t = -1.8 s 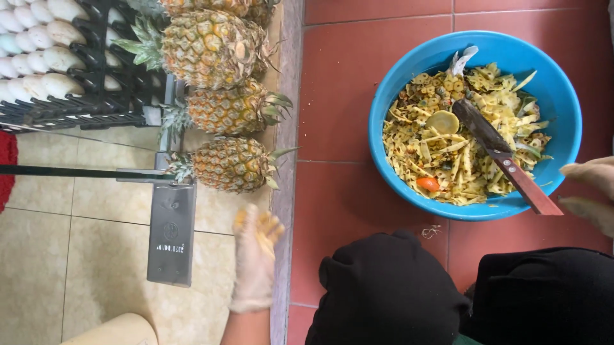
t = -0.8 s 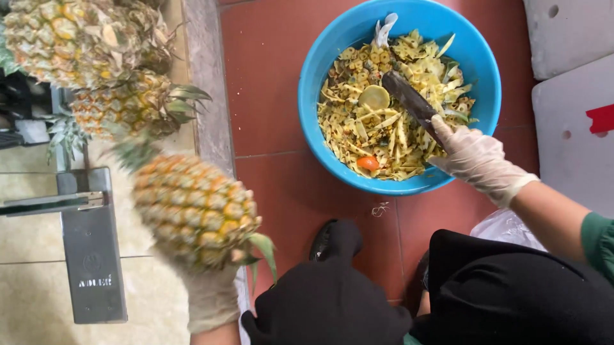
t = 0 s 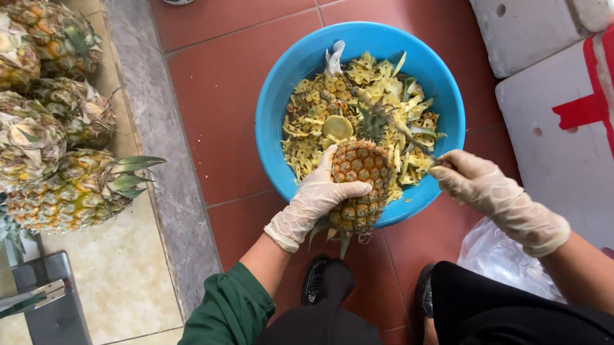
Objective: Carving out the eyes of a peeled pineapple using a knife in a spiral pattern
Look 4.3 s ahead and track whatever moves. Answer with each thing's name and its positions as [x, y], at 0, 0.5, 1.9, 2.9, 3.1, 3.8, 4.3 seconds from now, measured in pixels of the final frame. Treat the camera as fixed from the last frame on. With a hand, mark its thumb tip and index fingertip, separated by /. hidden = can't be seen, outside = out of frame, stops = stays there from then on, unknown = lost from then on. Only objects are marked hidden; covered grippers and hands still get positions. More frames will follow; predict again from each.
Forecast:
small orange pineapple: [359, 184] [359, 184] [345, 173] [352, 186] stops
knife with wooden handle: [426, 153] [406, 154] [389, 141] [404, 155] [405, 157] [408, 138] [384, 149]
left hand: [365, 187]/[337, 143] [371, 177]/[346, 148] [370, 185]/[320, 139] [373, 172]/[340, 158] [375, 191]/[329, 154] [378, 199]/[329, 152] [372, 207]/[338, 156]
right hand: [436, 172]/[435, 174] [410, 164]/[434, 168] [383, 147]/[410, 152] [414, 159]/[425, 168] [418, 164]/[433, 174] [405, 135]/[423, 158] [379, 153]/[404, 162]

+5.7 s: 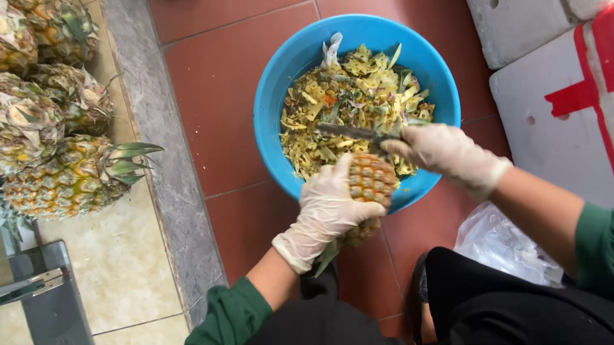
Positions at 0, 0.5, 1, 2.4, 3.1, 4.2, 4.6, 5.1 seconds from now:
small orange pineapple: [365, 192] [343, 175] [339, 170] [347, 180] [373, 132] [356, 136] [360, 132] [346, 122]
knife with wooden handle: [382, 137] [395, 150] [403, 149] [401, 143] [446, 69] [404, 135] [421, 139] [448, 150]
left hand: [385, 211]/[354, 159] [363, 197]/[333, 145] [357, 195]/[323, 143] [361, 217]/[338, 155] [375, 171]/[377, 126] [398, 142]/[377, 112] [400, 139]/[379, 109] [376, 121]/[354, 94]
right hand: [382, 141]/[411, 153] [405, 161]/[425, 167] [413, 152]/[421, 167] [406, 144]/[428, 168] [406, 96]/[412, 80] [412, 163]/[418, 151] [424, 165]/[434, 154] [445, 166]/[458, 183]

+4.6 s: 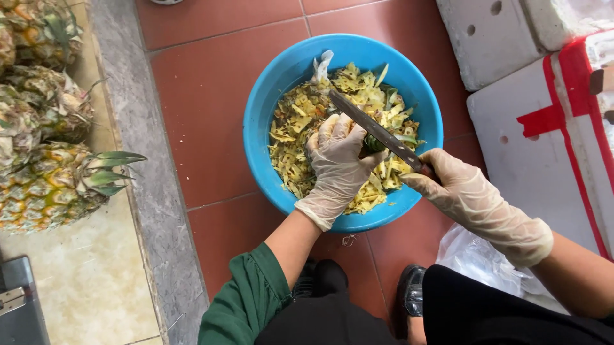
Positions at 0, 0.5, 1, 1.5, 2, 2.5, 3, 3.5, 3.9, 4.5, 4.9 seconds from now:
small orange pineapple: [347, 146] [334, 136] [312, 151] [296, 163] [308, 150] [337, 137] [340, 134] [343, 130] [337, 132] [336, 139] [332, 143]
knife with wooden handle: [405, 154] [430, 165] [422, 160] [415, 137] [395, 143] [371, 184] [373, 172] [362, 150] [361, 154] [366, 155] [357, 138]
left hand: [386, 153]/[366, 124] [364, 136]/[342, 109] [302, 164]/[289, 138] [286, 174]/[255, 161] [299, 181]/[276, 157] [340, 166]/[294, 125] [349, 160]/[329, 154] [343, 159]/[314, 137] [334, 162]/[300, 126] [336, 169]/[302, 130] [331, 170]/[298, 131]
right hand: [409, 179]/[417, 168] [428, 180]/[440, 197] [421, 166]/[417, 182] [404, 153]/[411, 161] [400, 139]/[380, 169] [370, 200]/[382, 198] [371, 187]/[395, 194] [356, 159]/[382, 174] [368, 171]/[388, 186] [369, 170]/[389, 183] [356, 147]/[370, 171]

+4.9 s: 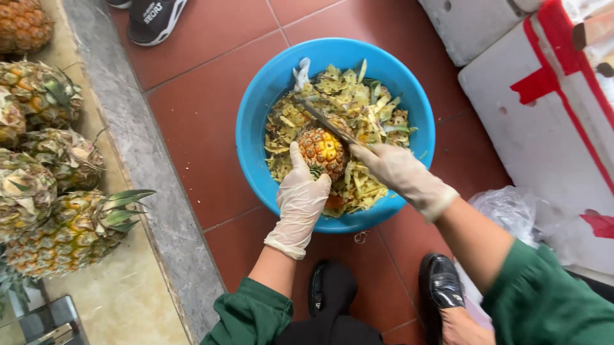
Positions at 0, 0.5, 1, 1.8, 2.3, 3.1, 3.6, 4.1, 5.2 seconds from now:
knife with wooden handle: [349, 140] [357, 129] [367, 178] [346, 130] [373, 173] [344, 128] [350, 128] [357, 160] [363, 179]
left hand: [326, 177]/[289, 145] [326, 189]/[288, 150] [327, 168]/[289, 153] [337, 176]/[296, 149] [330, 173]/[294, 148] [333, 178]/[294, 151] [326, 185]/[293, 154] [324, 179]/[296, 158] [327, 179]/[299, 160]
right hand: [349, 149]/[369, 169] [356, 122]/[362, 156] [374, 194]/[392, 194] [347, 132]/[374, 153] [376, 188]/[398, 190] [341, 133]/[364, 154] [348, 134]/[360, 156] [371, 171]/[385, 187] [366, 197]/[388, 200]

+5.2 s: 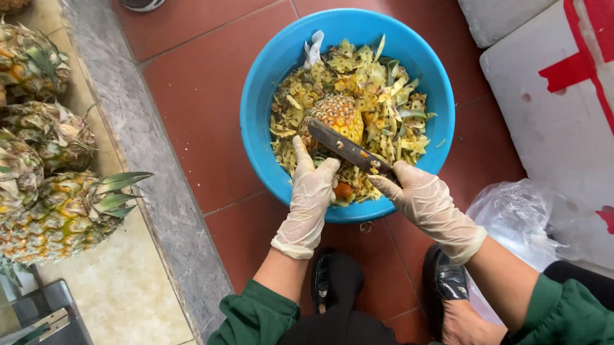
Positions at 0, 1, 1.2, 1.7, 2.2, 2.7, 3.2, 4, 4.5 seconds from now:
knife with wooden handle: [371, 164] [366, 144] [359, 126] [358, 111] [368, 151] [373, 161] [367, 151] [355, 122] [351, 114]
left hand: [334, 163]/[304, 142] [333, 163]/[301, 141] [333, 170]/[301, 145] [326, 174]/[296, 145] [331, 163]/[307, 146] [345, 161]/[303, 146] [337, 164]/[300, 144] [337, 172]/[300, 144] [332, 178]/[299, 146]
right hand: [374, 183]/[397, 187] [374, 157]/[389, 173] [361, 134]/[377, 157] [362, 117]/[370, 142] [378, 168]/[395, 180] [376, 179]/[402, 180] [368, 161]/[388, 173] [350, 130]/[374, 150] [353, 122]/[374, 143]

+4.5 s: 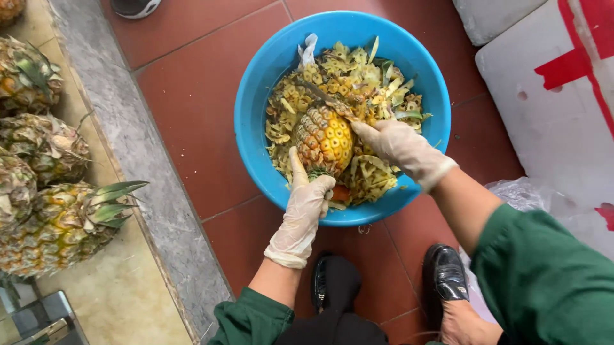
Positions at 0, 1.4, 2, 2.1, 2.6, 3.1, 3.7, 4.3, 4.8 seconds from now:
knife with wooden handle: [348, 116] [365, 144] [363, 128] [363, 128] [365, 128] [348, 106] [381, 171] [377, 157] [363, 130]
left hand: [330, 182]/[296, 150] [342, 172]/[307, 156] [337, 176]/[307, 159] [338, 179]/[307, 161] [331, 191]/[305, 170] [331, 189]/[306, 166] [336, 171]/[319, 162] [342, 174]/[322, 166] [339, 178]/[321, 169]
right hand: [350, 124]/[372, 144] [364, 156]/[395, 168] [367, 143]/[391, 153] [365, 142]/[392, 154] [372, 136]/[393, 154] [351, 112]/[369, 140] [381, 192]/[406, 188] [377, 172]/[407, 176] [367, 143]/[396, 156]

